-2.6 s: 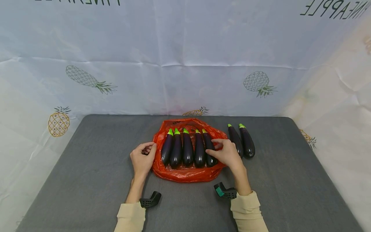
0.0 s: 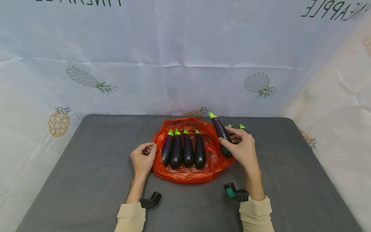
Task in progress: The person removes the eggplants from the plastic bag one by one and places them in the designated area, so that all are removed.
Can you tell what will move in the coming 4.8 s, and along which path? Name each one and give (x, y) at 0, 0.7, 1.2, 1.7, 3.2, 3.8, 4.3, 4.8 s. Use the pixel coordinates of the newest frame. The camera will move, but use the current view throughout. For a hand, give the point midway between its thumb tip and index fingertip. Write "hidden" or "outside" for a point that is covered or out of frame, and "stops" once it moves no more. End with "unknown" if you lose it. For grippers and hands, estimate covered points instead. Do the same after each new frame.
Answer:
dark purple eggplant: (223, 136) (242, 133) (249, 132) (257, 133) (259, 138) (257, 140) stops
right hand: (224, 133) (244, 133) (252, 133) (260, 134) (264, 141) stops

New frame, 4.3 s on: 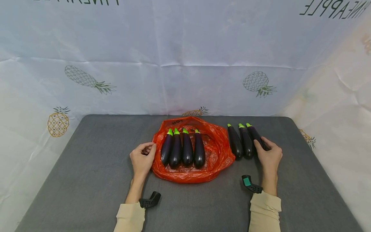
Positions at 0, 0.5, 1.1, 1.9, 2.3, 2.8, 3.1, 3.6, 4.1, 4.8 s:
right hand: (262, 139) (262, 140) (261, 140) (262, 137) (261, 132) (249, 128) (243, 128) (234, 129) (224, 132) (217, 133)

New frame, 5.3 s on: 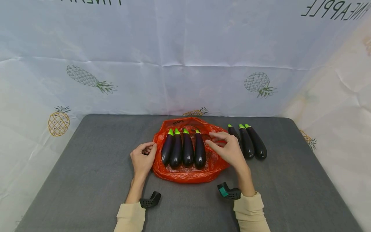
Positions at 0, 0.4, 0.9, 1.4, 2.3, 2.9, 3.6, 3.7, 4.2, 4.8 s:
dark purple eggplant: (200, 150) (200, 150) (200, 150) (200, 150) (200, 150) (200, 148) (203, 143) (202, 143) (201, 142) (203, 139)
right hand: (208, 139) (206, 142) (203, 145) (201, 145) (199, 146) (200, 145) (202, 140) (202, 140) (200, 141) (203, 138)

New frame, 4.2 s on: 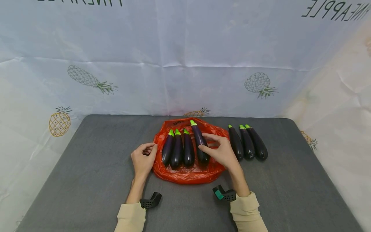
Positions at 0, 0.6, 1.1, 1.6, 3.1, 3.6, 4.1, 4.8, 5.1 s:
dark purple eggplant: (201, 142) (203, 140) (207, 137) (222, 131) (267, 132) (271, 135) (270, 136) (266, 140) (266, 139)
right hand: (201, 142) (203, 139) (208, 136) (224, 130) (273, 133) (278, 136) (276, 139) (274, 141) (273, 141)

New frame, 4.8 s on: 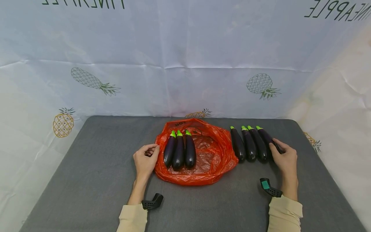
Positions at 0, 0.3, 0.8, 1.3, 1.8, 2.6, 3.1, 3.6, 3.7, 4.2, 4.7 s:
right hand: (276, 143) (275, 142) (274, 142) (278, 137) (263, 130) (225, 137) (211, 142) (197, 149) (195, 150) (191, 153) (188, 155)

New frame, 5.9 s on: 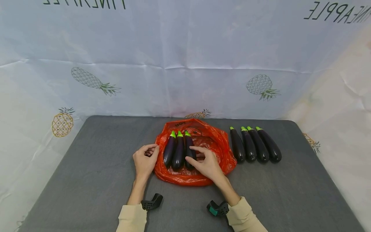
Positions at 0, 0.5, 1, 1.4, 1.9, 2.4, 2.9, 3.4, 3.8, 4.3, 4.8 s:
dark purple eggplant: (190, 151) (190, 151) (190, 151) (193, 151) (206, 159) (228, 171) (242, 177) (252, 184) stops
right hand: (187, 154) (187, 154) (187, 154) (191, 157) (207, 167) (229, 178) (244, 183) (253, 189) (255, 193) (255, 191) (255, 190)

